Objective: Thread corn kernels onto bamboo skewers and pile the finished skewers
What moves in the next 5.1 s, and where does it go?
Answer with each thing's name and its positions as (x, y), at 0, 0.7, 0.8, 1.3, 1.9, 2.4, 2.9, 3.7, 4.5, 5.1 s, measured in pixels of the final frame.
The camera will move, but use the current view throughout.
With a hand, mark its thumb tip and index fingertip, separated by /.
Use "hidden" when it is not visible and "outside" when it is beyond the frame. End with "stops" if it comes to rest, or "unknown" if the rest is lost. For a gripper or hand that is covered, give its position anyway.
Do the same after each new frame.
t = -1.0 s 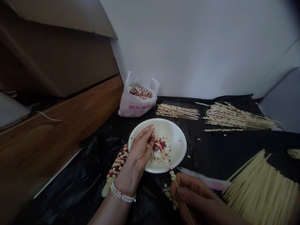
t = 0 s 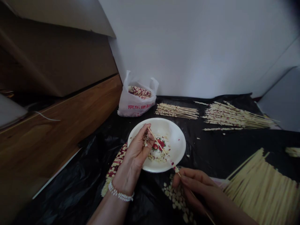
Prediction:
bamboo skewer with corn kernels: (176, 169) (179, 166) (180, 164) (181, 164) (177, 170) (172, 176) stops
handful of corn kernels: (147, 141) (156, 147) (158, 149) (151, 143) (150, 143) (147, 140) stops
left hand: (148, 127)/(148, 124) (163, 134)/(164, 132) (167, 137)/(168, 135) (153, 134)/(158, 130) (151, 139)/(151, 126) (146, 130)/(148, 123) (148, 132)/(146, 123) (148, 134)/(146, 125) stops
right hand: (178, 174)/(173, 187) (178, 170)/(173, 179) (179, 169)/(174, 177) (180, 168)/(175, 176) (177, 177)/(173, 190) (172, 186)/(171, 200) (172, 187)/(171, 201) (173, 182)/(172, 198) stops

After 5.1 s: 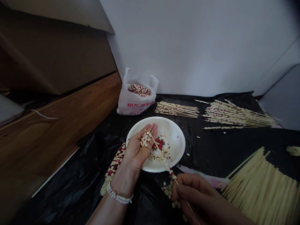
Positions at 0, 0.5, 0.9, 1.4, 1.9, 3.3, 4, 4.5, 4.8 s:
bamboo skewer with corn kernels: (173, 176) (172, 175) (173, 175) (173, 174) (173, 174) (180, 164) (176, 173) (175, 175) (172, 176)
handful of corn kernels: (145, 139) (146, 141) (147, 141) (146, 141) (147, 141) (162, 152) (148, 142) (147, 141) (146, 139)
left hand: (147, 131)/(148, 123) (149, 132)/(147, 122) (150, 132)/(148, 122) (148, 131)/(149, 123) (148, 130)/(148, 124) (169, 140)/(175, 138) (151, 133)/(149, 124) (152, 134)/(150, 124) (152, 134)/(149, 122)
right hand: (173, 183)/(172, 199) (172, 184)/(172, 200) (172, 184)/(172, 199) (174, 184)/(172, 199) (173, 182)/(172, 198) (179, 167)/(174, 173) (176, 184)/(176, 194) (175, 188)/(174, 196) (175, 192)/(172, 200)

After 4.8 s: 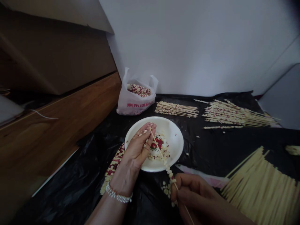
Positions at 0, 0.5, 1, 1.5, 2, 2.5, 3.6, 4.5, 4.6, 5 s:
bamboo skewer with corn kernels: (171, 176) (170, 175) (172, 174) (172, 173) (171, 173) (173, 174) (184, 159) (178, 166) (178, 167) (174, 170)
handful of corn kernels: (145, 139) (144, 135) (145, 135) (145, 139) (145, 140) (146, 141) (167, 145) (150, 136) (150, 136) (148, 135)
left hand: (152, 133)/(148, 122) (150, 132)/(146, 121) (152, 131)/(148, 121) (146, 126)/(149, 122) (147, 126)/(149, 123) (151, 128)/(153, 125) (177, 135)/(180, 134) (154, 127)/(155, 120) (154, 127)/(155, 122) (152, 129)/(152, 121)
right hand: (174, 191)/(171, 199) (175, 191)/(171, 200) (176, 188)/(172, 197) (176, 186)/(173, 193) (175, 184)/(170, 194) (172, 180)/(168, 189) (183, 161)/(177, 166) (178, 172)/(176, 182) (178, 173)/(176, 184) (174, 177)/(175, 189)

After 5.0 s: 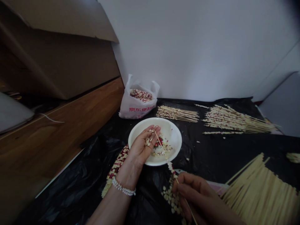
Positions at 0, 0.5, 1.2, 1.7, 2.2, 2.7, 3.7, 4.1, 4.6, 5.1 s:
bamboo skewer with corn kernels: (174, 176) (174, 175) (175, 175) (175, 175) (174, 175) (174, 172) (178, 171) (177, 163) (182, 166) (178, 171)
handful of corn kernels: (149, 139) (150, 137) (149, 135) (149, 135) (149, 135) (149, 140) (154, 144) (160, 147) (154, 142) (151, 141)
left hand: (154, 133)/(153, 126) (155, 132)/(153, 125) (156, 133)/(153, 125) (156, 134)/(153, 125) (157, 134)/(153, 126) (151, 129)/(154, 126) (161, 133)/(162, 131) (168, 138)/(171, 137) (159, 136)/(162, 130) (155, 133)/(157, 128)
right hand: (174, 183)/(175, 194) (173, 184)/(173, 196) (177, 182)/(175, 192) (176, 184)/(174, 195) (176, 182)/(173, 194) (176, 182)/(173, 194) (177, 175)/(173, 183) (176, 165)/(171, 167) (179, 169)/(174, 172) (178, 177)/(172, 184)

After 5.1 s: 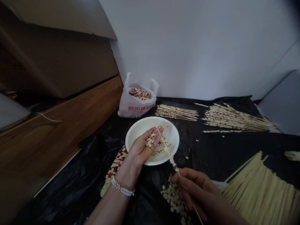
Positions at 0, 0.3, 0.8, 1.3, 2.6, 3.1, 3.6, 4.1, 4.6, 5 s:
left hand: (154, 132)/(156, 127) (152, 131)/(152, 125) (152, 130)/(151, 123) (151, 129)/(150, 124) (151, 129)/(150, 124) (151, 127)/(152, 124) (154, 129)/(155, 127) (156, 134)/(161, 128) (150, 131)/(152, 125) (153, 133)/(152, 124)

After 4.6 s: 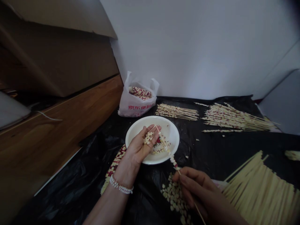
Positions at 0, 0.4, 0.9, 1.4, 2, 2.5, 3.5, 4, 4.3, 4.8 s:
bamboo skewer with corn kernels: (178, 169) (178, 170) (178, 171) (175, 172) (175, 172) (175, 173) (177, 171) (179, 169) (180, 166) (182, 164)
handful of corn kernels: (148, 137) (148, 138) (147, 138) (148, 138) (148, 140) (149, 141) (149, 140) (154, 144) (158, 146) (156, 143)
left hand: (151, 130)/(153, 124) (153, 133)/(152, 123) (150, 127)/(153, 124) (151, 129)/(150, 121) (152, 129)/(152, 122) (153, 129)/(153, 123) (150, 125)/(153, 125) (160, 130)/(161, 130) (164, 133)/(166, 134) (161, 134)/(163, 129)
right hand: (177, 175)/(173, 182) (178, 174)/(173, 182) (177, 174)/(172, 182) (176, 178)/(173, 187) (176, 179)/(173, 187) (176, 178)/(174, 189) (176, 175)/(175, 186) (178, 170)/(174, 180) (180, 166)/(174, 174) (181, 165)/(176, 171)

